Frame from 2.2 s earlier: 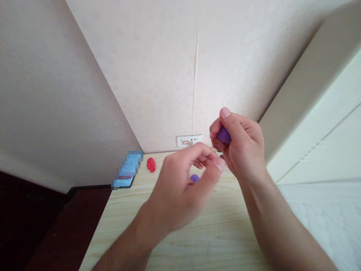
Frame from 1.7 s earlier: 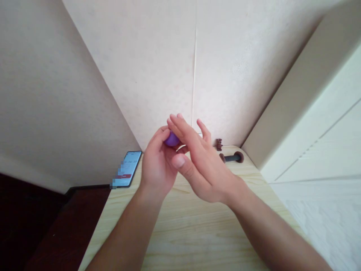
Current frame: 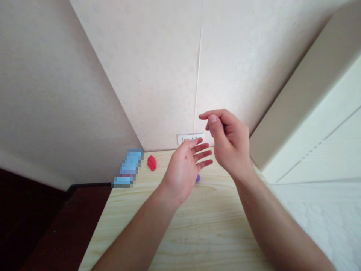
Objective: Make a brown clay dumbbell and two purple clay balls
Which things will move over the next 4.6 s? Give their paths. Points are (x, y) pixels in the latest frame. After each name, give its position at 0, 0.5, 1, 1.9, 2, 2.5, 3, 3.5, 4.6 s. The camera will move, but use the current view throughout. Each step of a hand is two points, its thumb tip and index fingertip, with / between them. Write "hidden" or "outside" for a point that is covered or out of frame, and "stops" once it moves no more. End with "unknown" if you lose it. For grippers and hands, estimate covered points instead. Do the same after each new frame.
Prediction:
larger purple clay ball: (202, 141) (222, 132) (217, 138) (220, 138) (227, 137) (207, 135) (219, 141) (207, 131) (231, 135)
right hand: (209, 114)/(202, 116) (202, 119)/(205, 131) (208, 113)/(204, 137) (199, 121)/(205, 145) (203, 117)/(213, 150) (194, 127)/(196, 134) (213, 112)/(212, 149) (198, 126)/(197, 121) (214, 114)/(213, 142)

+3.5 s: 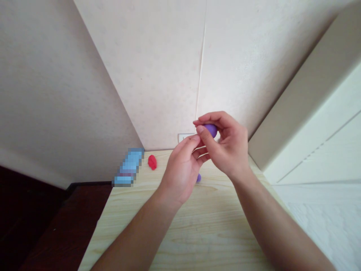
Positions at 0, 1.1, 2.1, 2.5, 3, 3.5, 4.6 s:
larger purple clay ball: (209, 131) (234, 135) (205, 135) (200, 142) (213, 175) (215, 176) (196, 191)
left hand: (201, 135)/(208, 136) (206, 142)/(208, 140) (186, 135)/(187, 132) (172, 136)/(173, 132) (181, 171)/(182, 173) (188, 179)/(189, 179) (183, 178)/(185, 179)
right hand: (200, 126)/(199, 121) (216, 114)/(215, 142) (200, 125)/(197, 126) (188, 139)/(186, 142) (198, 165)/(207, 183) (209, 170)/(209, 169) (195, 202)/(190, 186)

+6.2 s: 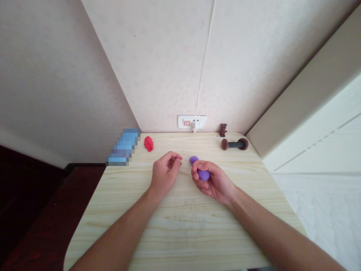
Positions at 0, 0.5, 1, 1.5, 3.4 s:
left hand: (179, 160)/(181, 161) (180, 159)/(182, 160) (180, 159)/(182, 160) (180, 159)/(182, 160) (165, 154)/(182, 143)
right hand: (198, 167)/(195, 170) (199, 163)/(192, 166) (196, 166)/(199, 175) (200, 161)/(195, 164) (153, 186)/(156, 151)

